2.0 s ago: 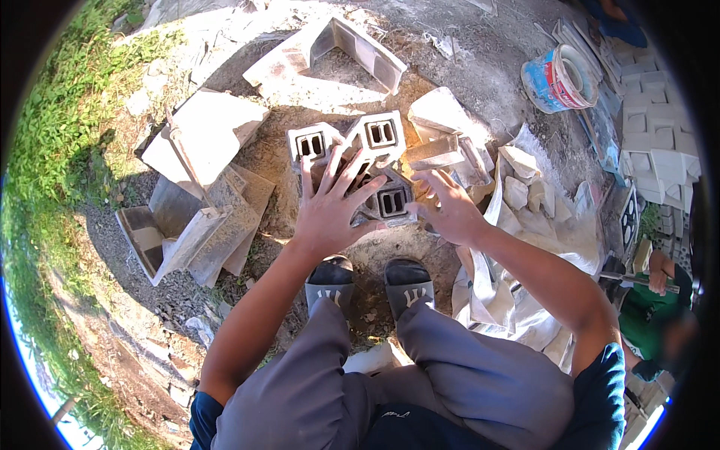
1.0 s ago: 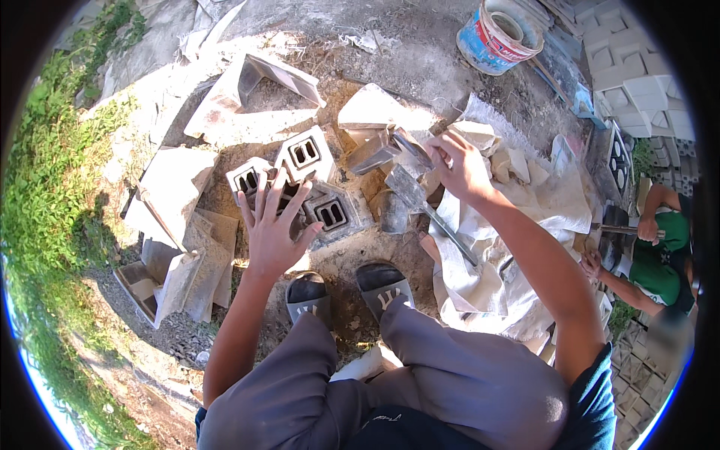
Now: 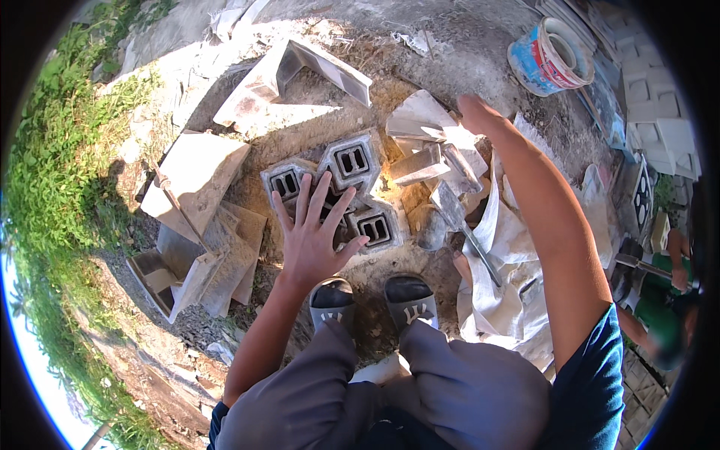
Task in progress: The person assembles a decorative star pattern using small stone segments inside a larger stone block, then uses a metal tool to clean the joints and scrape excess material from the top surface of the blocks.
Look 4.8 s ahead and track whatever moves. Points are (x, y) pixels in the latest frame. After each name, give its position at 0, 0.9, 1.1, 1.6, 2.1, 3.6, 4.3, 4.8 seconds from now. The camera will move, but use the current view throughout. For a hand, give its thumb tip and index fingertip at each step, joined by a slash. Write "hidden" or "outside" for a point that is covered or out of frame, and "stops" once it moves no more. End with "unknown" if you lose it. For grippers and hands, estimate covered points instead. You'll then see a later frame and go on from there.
bent metal rod tool: hidden (448, 101) (465, 157) (433, 273) (403, 272) stops
left hand: (362, 239)/(351, 190) (341, 247)/(342, 173) (365, 241)/(344, 167) (375, 241)/(353, 177) (375, 250)/(356, 181) (375, 254)/(364, 187) (380, 259)/(382, 197) unknown
right hand: (472, 123)/(466, 114) (461, 118)/(453, 125) (480, 169)/(475, 180) (434, 281)/(432, 291) (419, 276)/(397, 285) (400, 276)/(396, 291) (401, 278)/(405, 295) (395, 273)/(403, 289)

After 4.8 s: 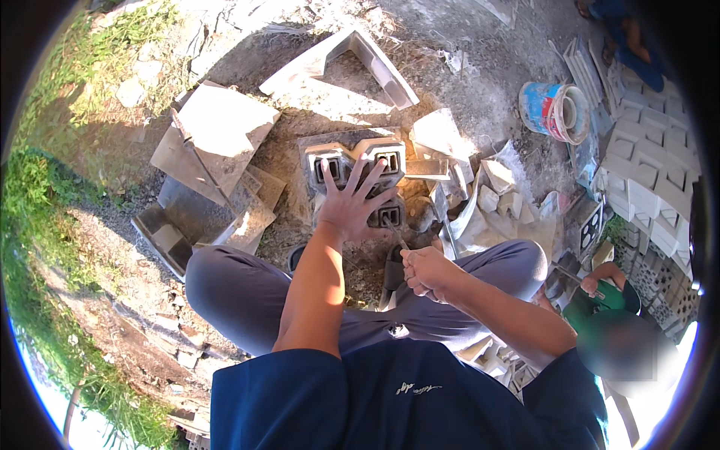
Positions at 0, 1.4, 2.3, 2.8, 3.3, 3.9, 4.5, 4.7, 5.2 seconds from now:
bent metal rod tool: (406, 251) (396, 253) (395, 250) (397, 254) (394, 249) (391, 237) (417, 242) (421, 233) (422, 237)
right hand: (400, 251)/(405, 264) (395, 249)/(396, 257) (393, 246)/(399, 255) (397, 253)/(387, 261) (394, 253)/(391, 269) (392, 246)/(388, 253) (413, 246)/(420, 251) (419, 245)/(431, 239) (423, 238)/(420, 245)

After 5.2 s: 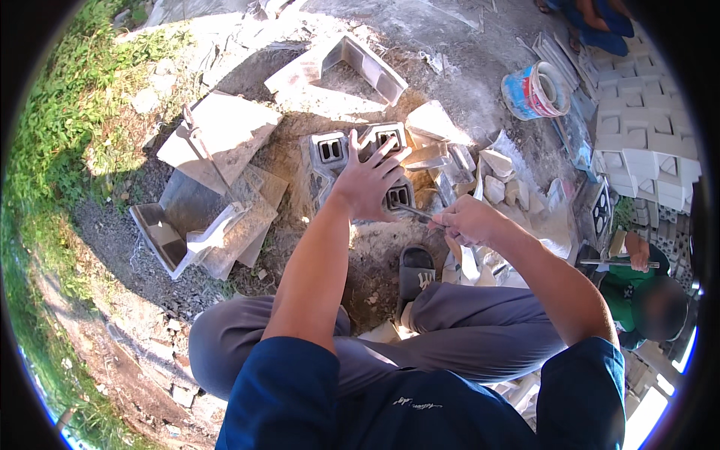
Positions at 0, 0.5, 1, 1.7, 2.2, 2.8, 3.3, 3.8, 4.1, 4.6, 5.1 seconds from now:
bent metal rod tool: (433, 219) (430, 218) (433, 198) (428, 189) (431, 193) (438, 187) (445, 144) (427, 186) (426, 184) (422, 180) (433, 167)
left hand: (394, 220)/(398, 170) (395, 223)/(390, 177) (394, 219)/(381, 177) (323, 181)/(316, 157) (303, 181)/(317, 169) (306, 179)/(320, 168) (295, 197)/(313, 181) (295, 209)/(311, 187) (302, 209)/(315, 188) (297, 200)/(313, 183) (315, 190)/(311, 175)
right hand: (434, 217)/(432, 230) (432, 220)/(441, 225) (443, 203)/(452, 204) (442, 197)/(445, 190) (448, 196)/(446, 193) (448, 192)/(454, 188) (440, 161)/(450, 179) (419, 185)/(409, 183) (415, 190)/(411, 201) (414, 190)/(407, 189) (426, 181)/(424, 176)

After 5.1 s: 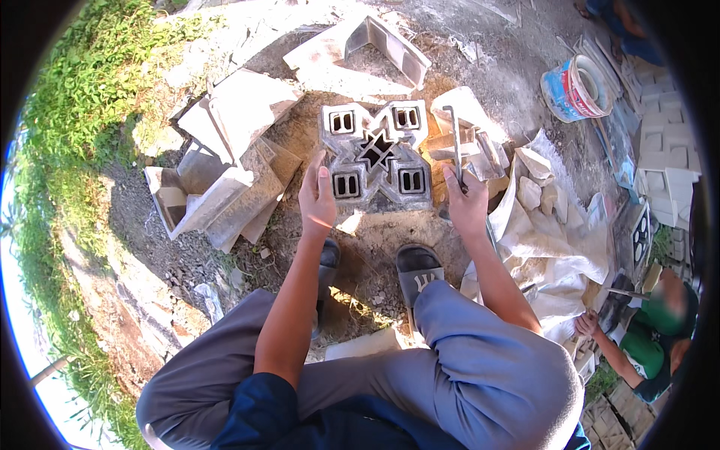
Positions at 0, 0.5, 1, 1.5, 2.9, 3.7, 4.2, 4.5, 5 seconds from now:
bent metal rod tool: (458, 155) (456, 166) (414, 153) (411, 171) (438, 135) (444, 118) (434, 110) (444, 110) (443, 115)
left hand: (324, 167)/(324, 153) (365, 147)/(355, 123) (355, 145)/(360, 122) (350, 154)/(357, 130) (398, 138)/(381, 106) (411, 145)/(386, 95) (415, 145)/(380, 105) (416, 150)/(385, 102) (416, 147)/(388, 96)
right hand: (448, 170)/(447, 165) (473, 176)/(479, 169) (431, 159)/(431, 162) (411, 167)/(399, 176) (446, 134)/(449, 142) (454, 124)/(456, 126) (460, 118)/(456, 117) (454, 115)/(459, 116) (460, 122)/(460, 122)

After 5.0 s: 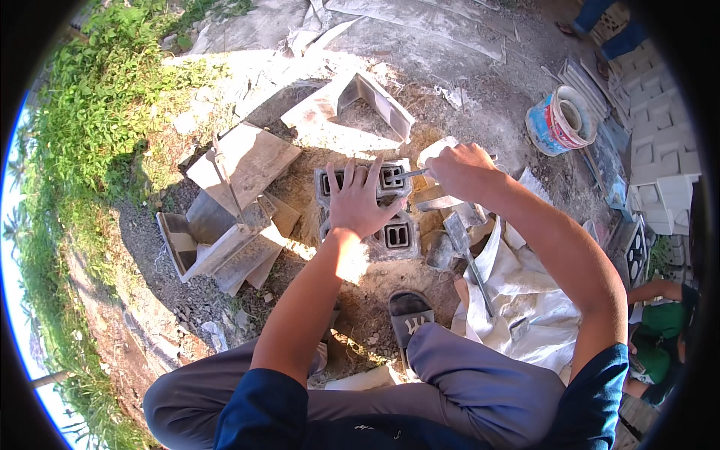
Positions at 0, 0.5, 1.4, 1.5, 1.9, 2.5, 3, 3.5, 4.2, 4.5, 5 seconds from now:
bent metal rod tool: (428, 170) (425, 176) (458, 140) (463, 144) (459, 169) hidden hidden hidden hidden hidden hidden
left hand: (404, 201)/(377, 154) (402, 198)/(371, 159) (402, 199)/(372, 154) (402, 199)/(373, 156) (340, 186)/(326, 137) (297, 208)/(301, 165) (322, 207)/(335, 156) (323, 212)/(332, 165) (319, 214)/(341, 166) stops
right hand: (443, 176)/(443, 176) (442, 187)/(442, 175) (454, 147)/(463, 176) (462, 149)/(469, 174) (465, 175)/(468, 177) (443, 174)/(444, 160) (419, 207)/(390, 161) (414, 198)/(383, 157) (411, 198)/(385, 159) (412, 205)/(385, 162) (412, 204)/(380, 162)

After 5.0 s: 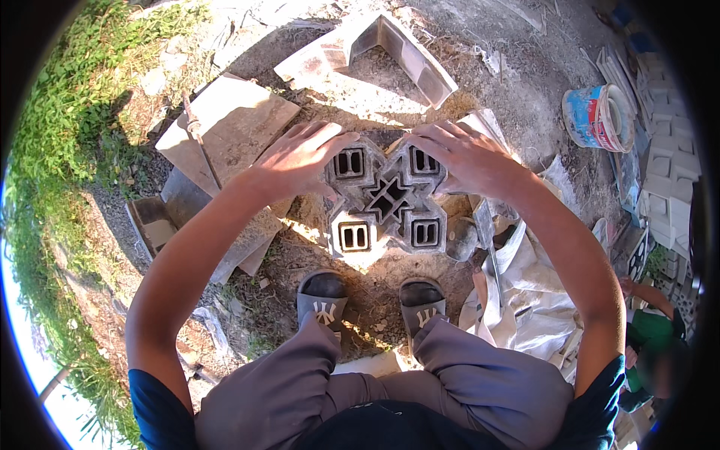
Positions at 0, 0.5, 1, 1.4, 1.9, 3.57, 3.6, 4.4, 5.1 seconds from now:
left hand: (332, 195)/(354, 133) (329, 192)/(377, 139) (329, 194)/(380, 141) (329, 189)/(376, 140) (329, 192)/(368, 139) (363, 251)/(346, 205) (363, 252)/(347, 205) (365, 253)/(348, 202) (347, 255)/(361, 229)
right hand: (441, 189)/(409, 135) (438, 181)/(393, 143) (439, 184)/(397, 144) (439, 181)/(399, 144) (439, 181)/(406, 149) (410, 251)/(429, 206) (410, 251)/(429, 205) (407, 249)/(429, 206) (415, 250)/(428, 218)

